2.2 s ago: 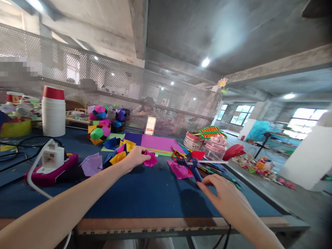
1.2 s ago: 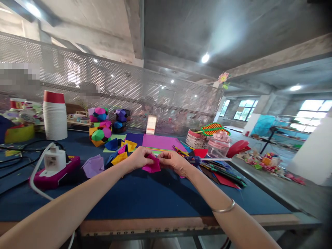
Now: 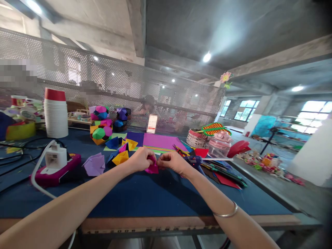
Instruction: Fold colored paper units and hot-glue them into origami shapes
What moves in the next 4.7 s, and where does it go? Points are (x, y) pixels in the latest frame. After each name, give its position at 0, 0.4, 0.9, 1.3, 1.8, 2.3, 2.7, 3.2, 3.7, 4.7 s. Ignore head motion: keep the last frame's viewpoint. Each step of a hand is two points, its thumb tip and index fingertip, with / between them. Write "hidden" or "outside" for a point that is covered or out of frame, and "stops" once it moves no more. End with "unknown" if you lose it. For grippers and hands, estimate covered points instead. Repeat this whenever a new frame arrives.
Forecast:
magenta origami module: (153, 165) (153, 163) (153, 164) (152, 163) (154, 161) (155, 163) (155, 164) (156, 163) (152, 156) (156, 162)
left hand: (151, 162)/(156, 164) (151, 161)/(154, 162) (153, 162)/(153, 163) (152, 160)/(154, 161) (154, 159)/(156, 160) (154, 159)/(156, 161) (152, 159)/(154, 161) (154, 160)/(163, 156) (149, 153)/(152, 151) (155, 157)/(156, 160)
right hand: (157, 163)/(158, 165) (157, 160)/(157, 162) (158, 159)/(157, 162) (156, 160)/(155, 161) (160, 161)/(159, 163) (160, 162)/(160, 164) (161, 161)/(160, 164) (161, 160)/(157, 158) (155, 159)/(157, 165) (161, 157)/(159, 157)

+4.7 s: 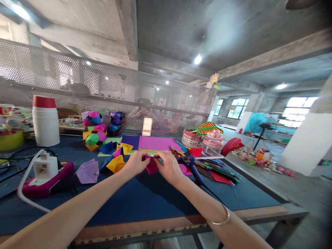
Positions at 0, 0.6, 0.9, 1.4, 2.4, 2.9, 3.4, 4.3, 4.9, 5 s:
blue hot glue gun: (188, 160) (188, 160) (188, 160) (186, 158) (164, 160) (163, 160) (164, 160) (174, 155) (187, 161) (187, 161)
magenta origami module: (151, 165) (150, 162) (150, 161) (149, 160) (144, 158) (145, 160) (145, 159) (143, 155) (145, 158) (145, 158)
left hand: (150, 159)/(151, 162) (150, 158)/(151, 159) (149, 159)/(150, 157) (148, 157)/(148, 157) (143, 155)/(142, 158) (143, 157)/(142, 159) (143, 156)/(141, 159) (142, 152)/(143, 152) (143, 155)/(144, 157) (144, 155)/(144, 157)
right hand: (155, 159)/(154, 159) (170, 158)/(165, 160) (198, 170)/(197, 168) (183, 164)/(186, 167) (161, 164)/(162, 161) (161, 164)/(162, 162) (161, 164)/(163, 162) (172, 159)/(173, 156) (185, 167)/(187, 165) (188, 170)/(190, 166)

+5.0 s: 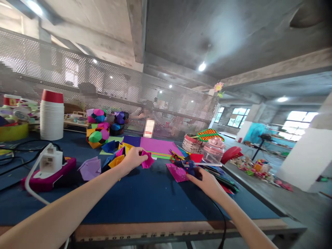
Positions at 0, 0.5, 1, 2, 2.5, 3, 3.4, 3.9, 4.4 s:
magenta origami module: (147, 160) (150, 163) (147, 165) (148, 168) (150, 169) (149, 166) (151, 166) (148, 160) (150, 161)
left hand: (146, 157)/(146, 158) (151, 161)/(152, 161) (149, 163)/(152, 162) (146, 165)/(149, 166) (147, 166)/(148, 167) (148, 162)/(149, 162) (149, 163)/(151, 164) (146, 156)/(146, 156) (150, 159)/(152, 155)
right hand: (189, 175)/(191, 171) (170, 164)/(167, 169) (153, 159)/(153, 162) (153, 163)/(152, 165) (154, 162)/(152, 165) (152, 162)/(152, 164) (154, 163)/(153, 166) (153, 156)/(151, 163) (153, 161)/(152, 164)

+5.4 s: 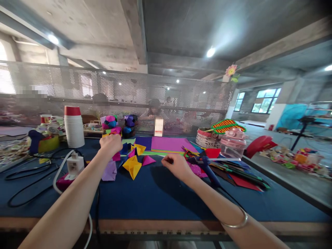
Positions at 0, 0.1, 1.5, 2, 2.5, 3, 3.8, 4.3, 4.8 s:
magenta folded paper unit: (148, 160) (148, 160) (165, 159) (168, 153) (167, 153) (169, 152) (164, 153) (162, 156) (162, 160)
magenta folded paper unit: hidden hidden hidden (150, 160) (152, 154) (155, 147) (159, 155) (157, 156) (158, 160)
left hand: (120, 146)/(120, 143) (127, 148)/(125, 148) (162, 158)/(163, 161) (154, 163)/(152, 156) (144, 158)/(149, 156) (155, 150)/(157, 143) (161, 150)/(165, 150) (160, 156)/(159, 153) (160, 161)/(159, 157)
right hand: (164, 162)/(163, 164) (164, 161)/(162, 163) (167, 151)/(162, 157) (169, 156)/(167, 152) (169, 156)/(166, 154) (171, 155)/(172, 153) (168, 156)/(170, 157) (165, 158)/(168, 162) (167, 154)/(167, 157)

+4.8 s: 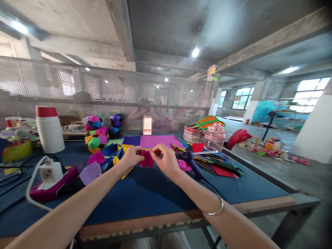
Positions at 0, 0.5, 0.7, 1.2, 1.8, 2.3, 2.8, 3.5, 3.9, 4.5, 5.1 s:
magenta folded paper unit: (148, 158) (148, 155) (148, 155) (150, 155) (149, 156) (149, 154) (151, 156) (149, 156) (153, 156) (153, 149) (152, 151)
magenta folded paper unit: (144, 158) (144, 156) (143, 155) (146, 155) (145, 156) (145, 155) (147, 156) (146, 157) (150, 158) (146, 148) (147, 148)
left hand: (147, 160)/(146, 155) (146, 154)/(147, 150) (146, 155)/(147, 151) (149, 156)/(150, 150) (146, 156)/(149, 154) (145, 156)/(148, 155) (146, 157)/(150, 150) (148, 156)/(151, 154) (153, 150)/(156, 155) (146, 146)/(149, 143) (147, 146)/(150, 143)

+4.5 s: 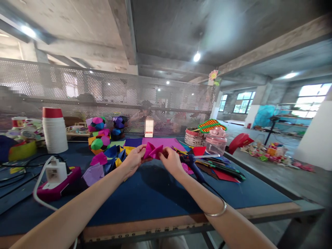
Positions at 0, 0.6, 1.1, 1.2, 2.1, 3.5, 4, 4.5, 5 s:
magenta folded paper unit: (156, 151) (155, 153) (154, 154) (153, 156) (154, 158) (153, 163) (152, 162) (151, 160) (152, 158)
magenta folded paper unit: (149, 150) (149, 151) (149, 151) (148, 153) (151, 159) (149, 162) (149, 161) stops
left hand: (148, 148)/(152, 145) (149, 148)/(152, 146) (149, 149)/(152, 146) (150, 150)/(152, 147) (156, 165)/(159, 156) (156, 162)/(158, 160) (155, 158)/(156, 158) (155, 156)/(154, 155) (154, 156)/(153, 154)

